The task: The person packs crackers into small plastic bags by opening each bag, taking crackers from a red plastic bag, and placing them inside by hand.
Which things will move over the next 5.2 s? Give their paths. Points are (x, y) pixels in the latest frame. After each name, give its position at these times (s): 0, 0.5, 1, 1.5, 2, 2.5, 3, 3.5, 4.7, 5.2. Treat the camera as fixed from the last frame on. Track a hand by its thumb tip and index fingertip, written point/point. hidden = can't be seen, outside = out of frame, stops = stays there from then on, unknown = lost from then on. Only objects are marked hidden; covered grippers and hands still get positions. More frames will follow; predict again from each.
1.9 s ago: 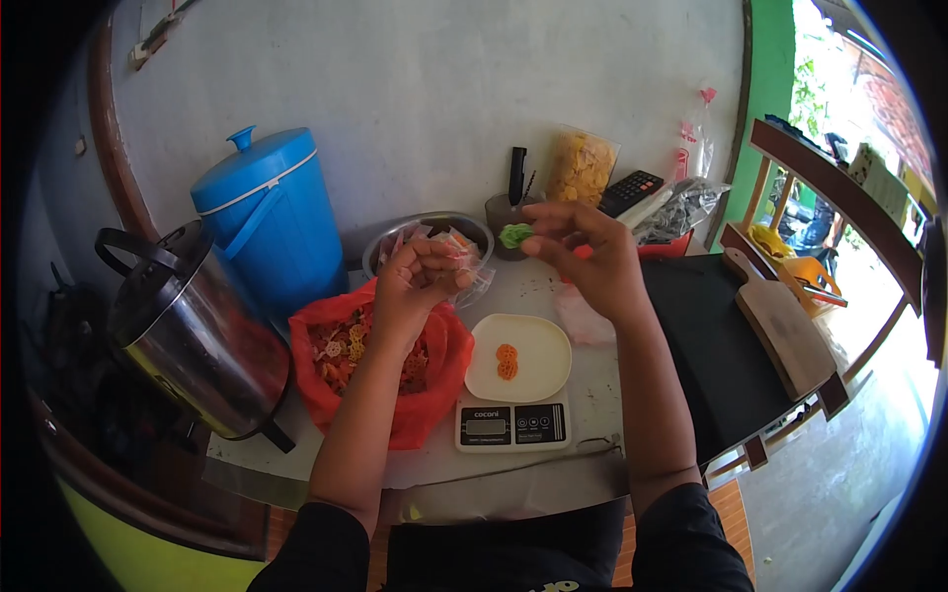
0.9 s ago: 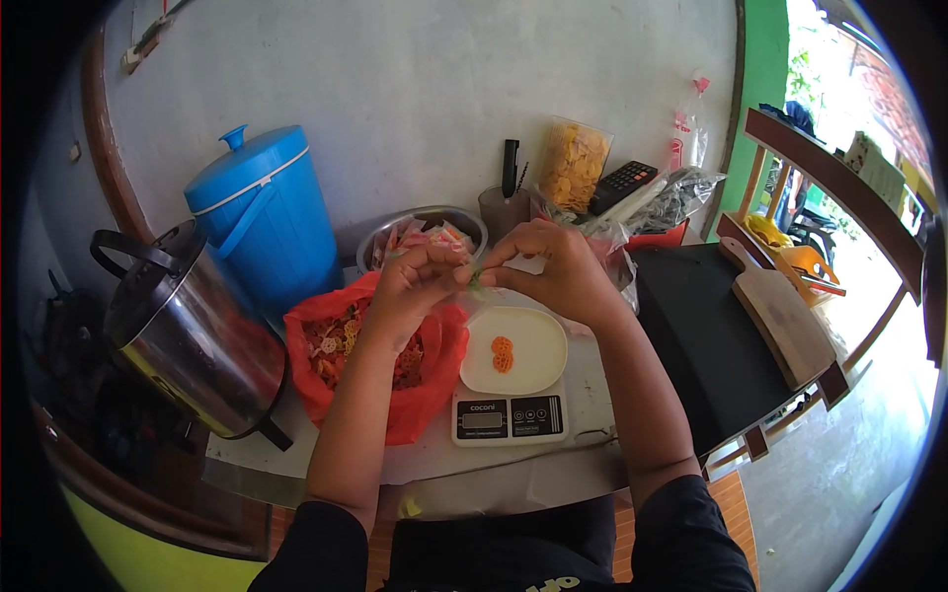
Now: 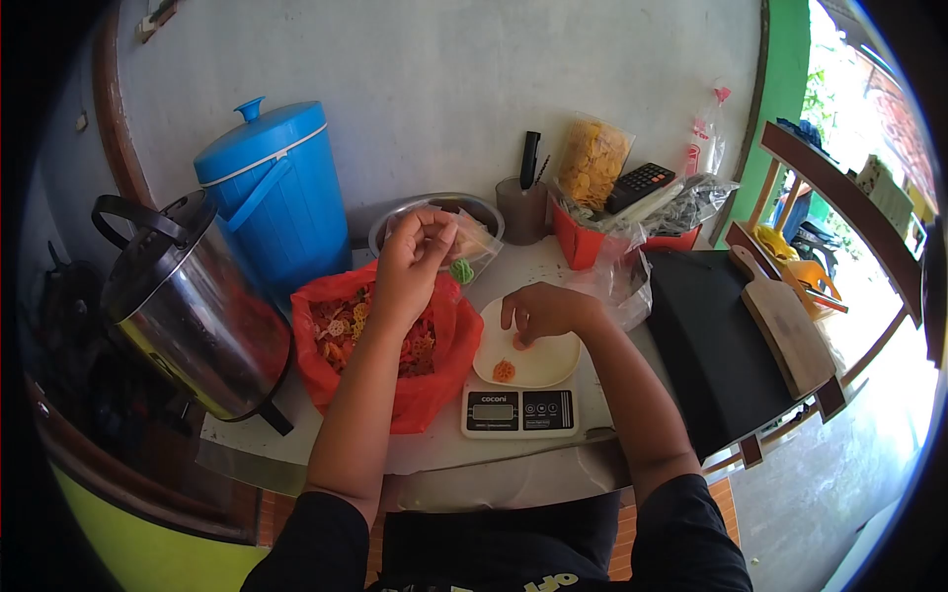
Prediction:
small clear zip bag: (465, 253) (476, 256) (484, 263) (481, 278) (444, 252) (448, 250) (454, 253) (481, 263) (507, 282) (484, 261)
green cracker: (461, 271) (471, 272) (479, 281) (482, 292) (450, 264) (454, 261) (460, 259) (476, 276) (520, 280) (504, 286)
orange cracker: (520, 340) (529, 221) (519, 242) (494, 263) (441, 244) (442, 239) (453, 242) hidden (494, 271) (485, 280)
orange cracker: (504, 371) (504, 371) (504, 371) (504, 371) (504, 371) (506, 374) (522, 307) (552, 220) (512, 246) (522, 222)
left hand: (452, 227)/(453, 223) (477, 252)/(461, 223) (482, 257)/(466, 224) (479, 252)/(478, 237) (439, 220)/(433, 203) (433, 219)/(436, 210) (443, 232)/(446, 211) (476, 251)/(461, 211) (489, 253)/(485, 221) (491, 266)/(473, 227)
right hand: (524, 349)/(511, 325) (530, 228)/(536, 215) (524, 249)/(527, 235) (505, 269)/(506, 254) (512, 340)/(508, 321) (519, 378)/(504, 361) (523, 308)/(524, 294) (549, 228)/(550, 204) (532, 246)/(528, 227) (535, 240)/(534, 219)

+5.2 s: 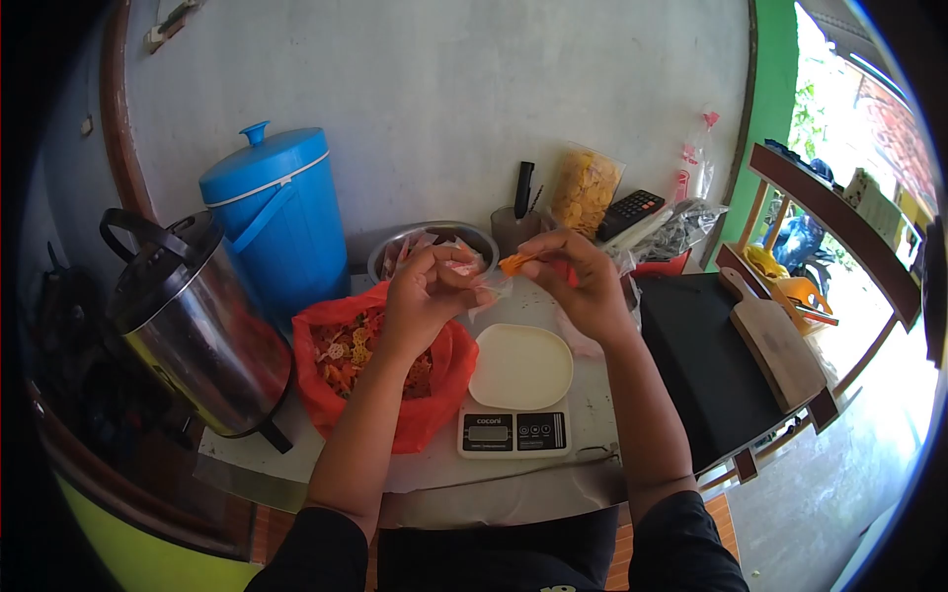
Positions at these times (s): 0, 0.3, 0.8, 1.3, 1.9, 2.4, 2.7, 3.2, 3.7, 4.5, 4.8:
small clear zip bag: (480, 290) (482, 308) (484, 310) (504, 302) (492, 304) (490, 308) (488, 311) (525, 349) hidden hidden hidden
green cracker: (498, 313) (489, 317) (474, 322) (515, 311) (500, 313) (495, 320) (510, 335) (534, 357) hidden hidden hidden
orange cracker: (481, 308) (476, 314) (484, 310) (493, 307) (481, 306) (479, 312) (494, 327) (517, 349) hidden hidden hidden
orange cracker: (514, 263) (504, 275) (493, 310) (510, 296) (499, 298) (497, 305) (510, 320) (528, 341) hidden hidden hidden
left hand: (486, 294)/(469, 258) (487, 300)/(472, 256) (480, 285)/(479, 271) (486, 280)/(483, 276) (484, 281)/(477, 277) (487, 289)/(478, 284) (488, 291)/(479, 287) (429, 265)/(428, 245) (356, 234)/(353, 217) (373, 237)/(369, 222) (403, 248)/(397, 227)
right hand: (527, 270)/(527, 251) (521, 280)/(520, 262) (512, 306)/(506, 286) (520, 287)/(518, 248) (518, 279)/(519, 249) (507, 285)/(507, 261) (498, 292)/(501, 281) (529, 319)/(524, 314) (577, 267)/(562, 251) (607, 300)/(605, 289) (627, 263)/(628, 243)

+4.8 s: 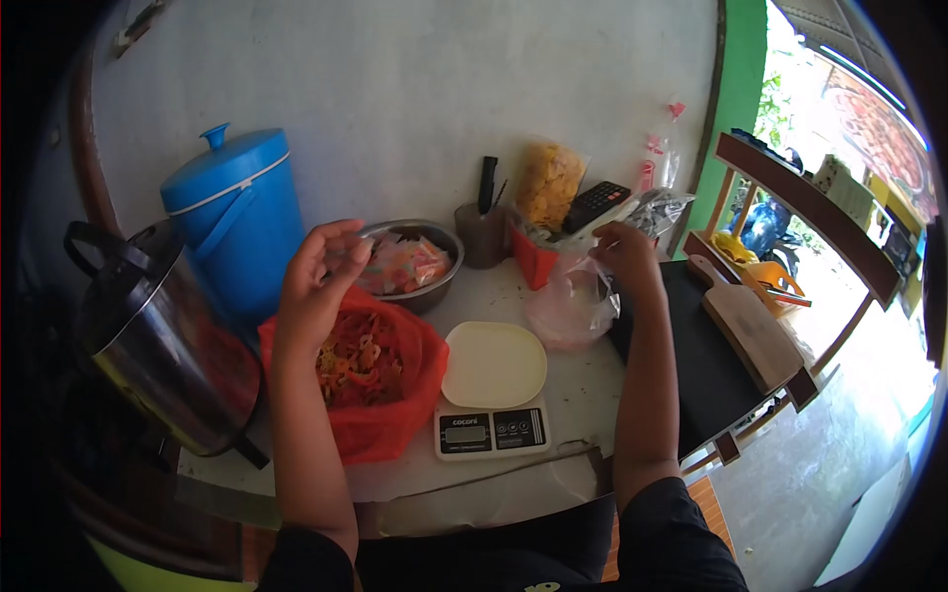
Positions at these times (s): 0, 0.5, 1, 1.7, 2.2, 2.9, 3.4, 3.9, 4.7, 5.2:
small clear zip bag: (581, 255) (539, 242) (459, 270) (389, 265) (257, 259) (264, 268) (268, 272) (273, 272) (276, 284) (273, 283)
red plastic bag of crackers: (357, 374) (357, 374) (357, 374) (357, 374) (357, 374) (357, 374) (357, 374) (357, 374) (343, 378) (322, 366)
left hand: (367, 248)/(360, 227) (455, 289)/(445, 256) (430, 263)/(433, 255) (379, 260)/(375, 248) (260, 264)/(250, 254) (266, 263)/(255, 256) (270, 264)/(260, 255) (274, 264)/(264, 254) (257, 262)/(270, 256) (255, 261)/(267, 256)
right hand: (596, 254)/(596, 235) (558, 229)/(566, 194) (481, 271)/(486, 228) (464, 292)/(462, 270) (391, 343)/(383, 334) (376, 341)/(365, 328) (379, 386)/(362, 373) (398, 379)/(381, 366) (368, 391)/(354, 378) (355, 369)/(342, 347)

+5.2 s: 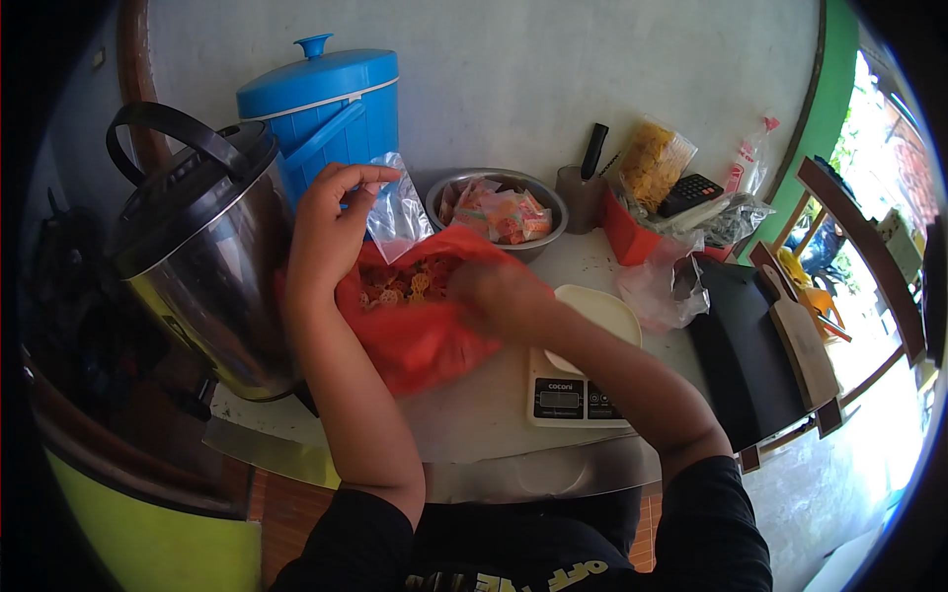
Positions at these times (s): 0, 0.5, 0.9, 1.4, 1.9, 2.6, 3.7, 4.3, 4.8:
red plastic bag of crackers: (412, 309) (435, 328) stops
right hand: (462, 319)/(451, 292) (461, 376)/(470, 375) (435, 315)/(425, 301) (442, 300)/(427, 291) (506, 301)/(497, 293) (451, 339)/(437, 324) (445, 311)/(444, 298) (494, 306)/(481, 293) (468, 293)/(451, 283)

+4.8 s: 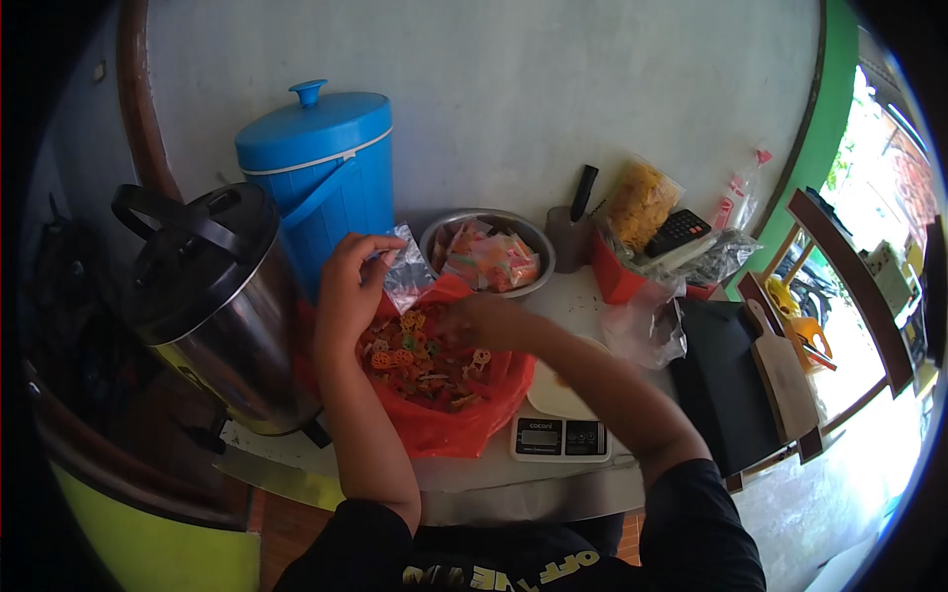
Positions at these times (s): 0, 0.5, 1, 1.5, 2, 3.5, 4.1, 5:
small clear zip bag: (406, 269) (400, 268) (498, 259) (550, 293) (535, 274) (552, 300) (570, 317) (540, 296)
pale orange cracker: (588, 351) (588, 351) (588, 351) (588, 351) (590, 351) (551, 302) (545, 306) (536, 313)
orange cracker: hidden hidden (588, 357) (588, 357) (588, 357) (588, 357) (610, 303) (555, 305)
left hand: (389, 254)/(397, 245) (383, 256)/(391, 246) (493, 241)/(486, 222) (552, 274)/(546, 267) (538, 287)/(534, 268) (562, 301)/(549, 278) (580, 326)/(574, 296) (547, 280)/(538, 268)
right hand: (458, 343)/(442, 333) (446, 345)/(432, 335) (599, 344)/(590, 336) (614, 339)/(605, 334) (604, 345)/(588, 342) (585, 351)/(581, 341) (613, 316)/(620, 301) (564, 350)/(557, 340)

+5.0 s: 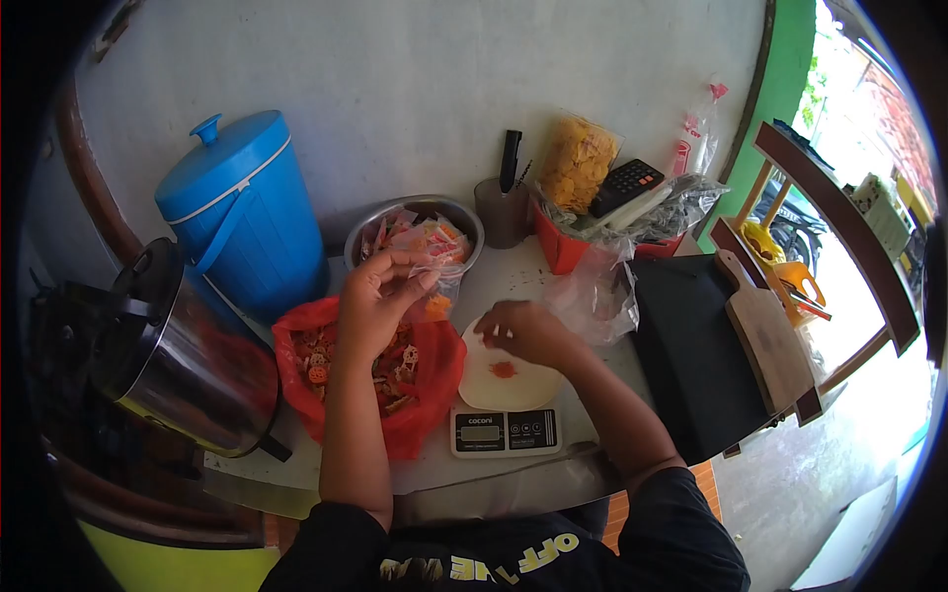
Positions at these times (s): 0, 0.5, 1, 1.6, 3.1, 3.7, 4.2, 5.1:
small clear zip bag: (431, 293) (466, 326) (429, 293) (458, 319) (499, 315) (497, 327) (441, 243) (448, 245)
red cracker: (487, 339) (489, 297) (439, 289) hidden (496, 321) hidden hidden hidden
pale orange cracker: (434, 311) (429, 312) (424, 314) hidden (508, 334) hidden hidden hidden
orange cracker: (440, 303) (477, 336) (433, 307) hidden (508, 328) hidden hidden hidden
dark orange cracker: (502, 369) (502, 369) (502, 369) (508, 280) (495, 312) hidden hidden hidden
left hand: (433, 276)/(427, 263) (484, 315)/(477, 279) (433, 274)/(424, 256) (481, 305)/(465, 268) (482, 301)/(469, 296) (493, 317)/(478, 315) (424, 262)/(407, 239) (466, 287)/(451, 245)
right hand: (491, 340)/(482, 330) (504, 305)/(502, 289) (505, 355)/(500, 342) (514, 290)/(522, 271) (513, 298)/(520, 288) (507, 323)/(513, 313) (539, 280)/(536, 267) (618, 255)/(613, 245)

